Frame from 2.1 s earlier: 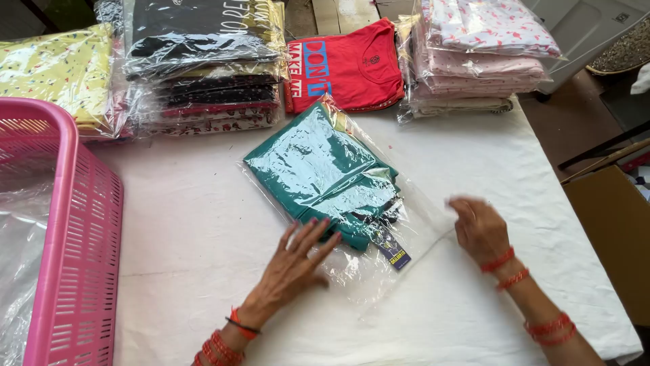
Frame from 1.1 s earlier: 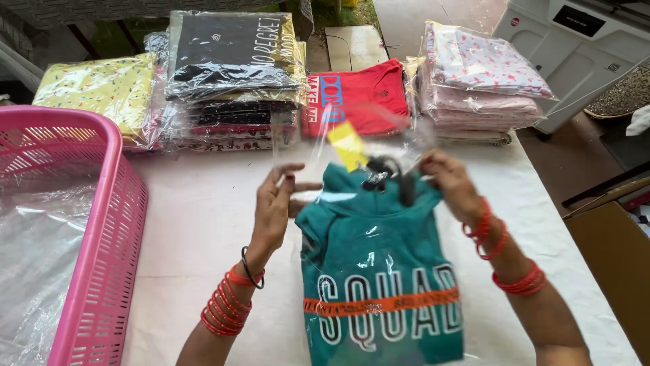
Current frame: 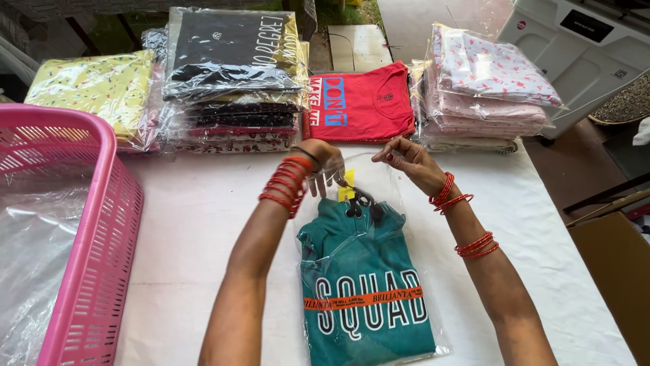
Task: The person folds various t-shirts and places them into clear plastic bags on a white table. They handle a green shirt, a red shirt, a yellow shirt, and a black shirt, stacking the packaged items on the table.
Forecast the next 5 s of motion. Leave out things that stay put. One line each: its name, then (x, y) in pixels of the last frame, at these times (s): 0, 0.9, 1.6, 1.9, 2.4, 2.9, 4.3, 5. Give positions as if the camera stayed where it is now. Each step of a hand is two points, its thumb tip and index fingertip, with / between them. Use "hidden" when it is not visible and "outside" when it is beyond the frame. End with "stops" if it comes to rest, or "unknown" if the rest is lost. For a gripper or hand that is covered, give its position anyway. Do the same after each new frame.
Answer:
teal SQUAD hoodie in clear bag: (364, 280) (361, 280) (362, 278) (363, 277) (361, 278) (360, 270) (360, 267) (359, 272)
left hand: (349, 160)/(350, 177) (365, 170)/(365, 180) (365, 184)/(371, 182) (310, 136)/(328, 160) (301, 181)/(298, 179) (301, 182)/(302, 173) (301, 181)/(301, 171) (294, 203)/(297, 177)
right hand: (388, 157)/(385, 154) (392, 162)/(387, 160) (396, 167)/(392, 164) (404, 165)/(397, 136) (389, 175)/(384, 173) (389, 176)/(387, 166) (396, 179)/(388, 169) (418, 187)/(408, 173)

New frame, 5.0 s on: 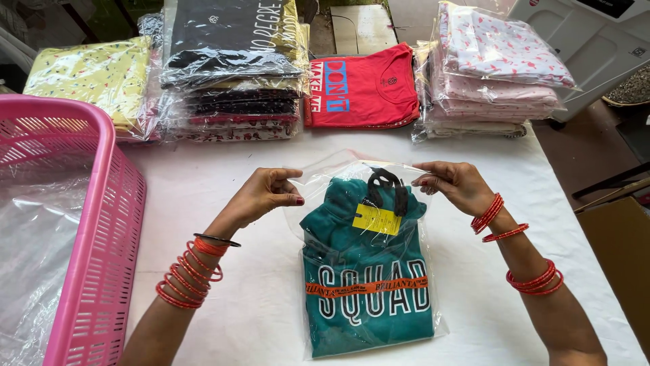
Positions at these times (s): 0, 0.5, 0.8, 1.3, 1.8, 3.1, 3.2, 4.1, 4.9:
teal SQUAD hoodie in clear bag: (366, 266) (359, 262) (363, 258) (357, 251) (356, 254) (343, 272) (341, 270) (327, 229) (331, 230)
left hand: (299, 198)/(302, 171) (288, 186)/(293, 189) (287, 164)/(289, 146) (352, 168)/(341, 164) (322, 172)/(306, 186) (280, 260)/(288, 207) (275, 264)/(284, 207) (268, 240)/(259, 196) (270, 242)/(264, 198)
right hand: (426, 179)/(415, 166) (401, 167)/(398, 170) (387, 164)/(383, 167) (374, 153)/(376, 135) (346, 301)/(336, 248) (389, 331)/(404, 290) (392, 320)/(405, 283) (402, 163)/(404, 152) (392, 108)/(408, 120)

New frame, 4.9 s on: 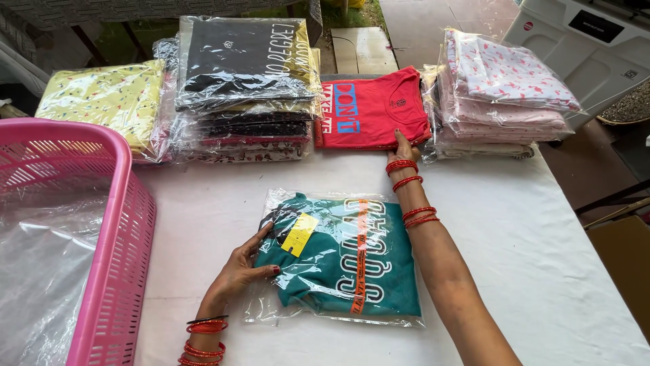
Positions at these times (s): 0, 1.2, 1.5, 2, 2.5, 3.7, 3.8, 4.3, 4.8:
teal SQUAD hoodie in clear bag: (338, 256) (342, 250) (342, 248) (340, 253) (381, 212) (377, 118) (377, 117) (377, 115) (367, 120)
stack of folded shirts with red printed T-shirt on top: (372, 110) (370, 114) (383, 139) (531, 270) (536, 267) stops
left hand: (279, 271)/(271, 224) (283, 267)/(276, 221) (281, 264)/(273, 218) (278, 260)/(275, 215) (357, 211)/(370, 136) (337, 122)/(340, 112) (337, 121)/(338, 108) (371, 120)/(368, 116) (339, 107)/(317, 95)
right hand: (395, 131)/(411, 141) (387, 126)/(401, 121) (408, 146)/(420, 133) (573, 294)/(572, 274) (519, 261)/(535, 229) (415, 128)/(407, 114) (416, 130)/(409, 115) (405, 107)/(402, 101) (386, 107)/(400, 88)

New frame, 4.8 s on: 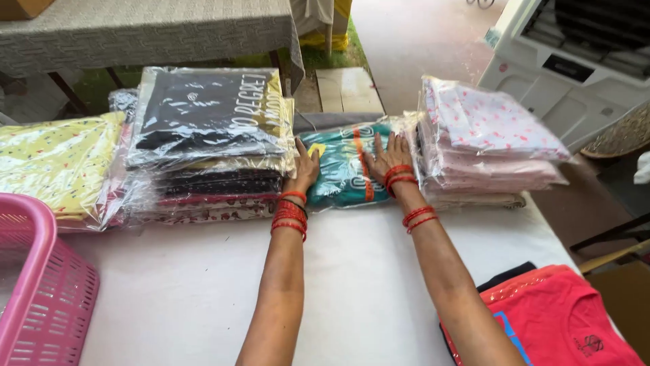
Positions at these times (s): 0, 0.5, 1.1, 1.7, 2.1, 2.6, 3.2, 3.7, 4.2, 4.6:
teal SQUAD hoodie in clear bag: (345, 166) (344, 163) (347, 161) (336, 178) stops
stack of folded shirts with red printed T-shirt on top: (538, 323) (538, 323) (538, 323) (516, 329) (507, 339) (509, 315) (484, 246) (499, 251) (494, 280) (494, 280)
left hand: (316, 150)/(293, 138) (348, 162)/(334, 139) (319, 215)/(312, 201) outside/(342, 337) (479, 352)/(472, 342) (465, 314)/(463, 300) (430, 232)/(401, 204) (446, 256)/(422, 213) (205, 197)/(194, 179) outside
right hand: (364, 153)/(379, 132) (364, 153)/(382, 133) (375, 203)/(383, 176) (549, 293)/(580, 255) (533, 316)/(563, 307) (546, 309)/(545, 281) (512, 235)/(525, 221) (528, 240)/(540, 219) (458, 285)/(462, 249) (442, 291)/(444, 263)

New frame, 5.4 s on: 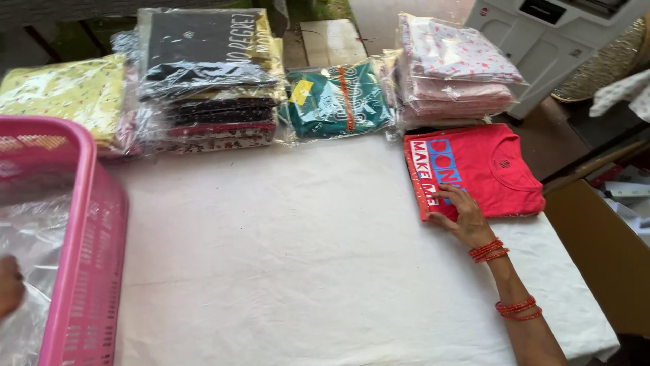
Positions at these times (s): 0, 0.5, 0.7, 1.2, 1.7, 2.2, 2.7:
empty clear plastic bag: hidden hidden outside (303, 213) (305, 247) (304, 231) (217, 156)
right hand: (430, 219)/(437, 193) (432, 210)/(433, 193) (432, 209)/(433, 193) (377, 242)/(387, 163) (351, 225)/(382, 178) (368, 211)/(360, 197) (263, 115)/(258, 72)

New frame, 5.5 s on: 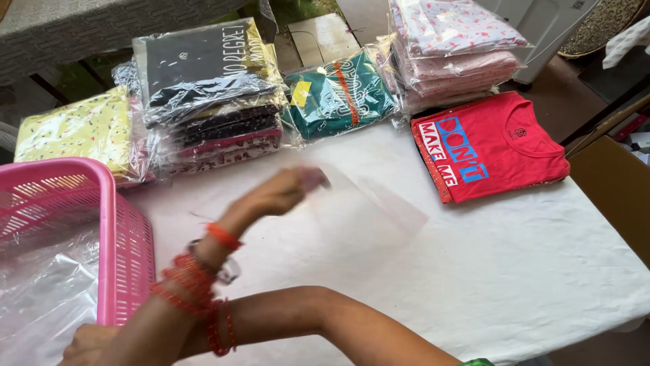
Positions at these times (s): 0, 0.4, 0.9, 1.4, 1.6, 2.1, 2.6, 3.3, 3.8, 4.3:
stack of folded shirts with red printed T-shirt on top: (487, 145) (487, 145) (487, 145) (487, 145) (487, 145) (487, 145) (487, 145) (487, 145) (487, 145) (474, 133)
empty clear plastic bag: (350, 219) (317, 197) (309, 211) (302, 199) (293, 193) (337, 175) (363, 242) (312, 222) stops
left hand: (313, 182)/(325, 185) (314, 173)/(323, 175) (302, 187)/(304, 185) (297, 189)/(296, 189) (290, 206)/(289, 200) (251, 206)/(246, 204) (374, 175)/(383, 120) (255, 203)/(242, 169) (473, 210)/(466, 207) (489, 204)/(490, 204)

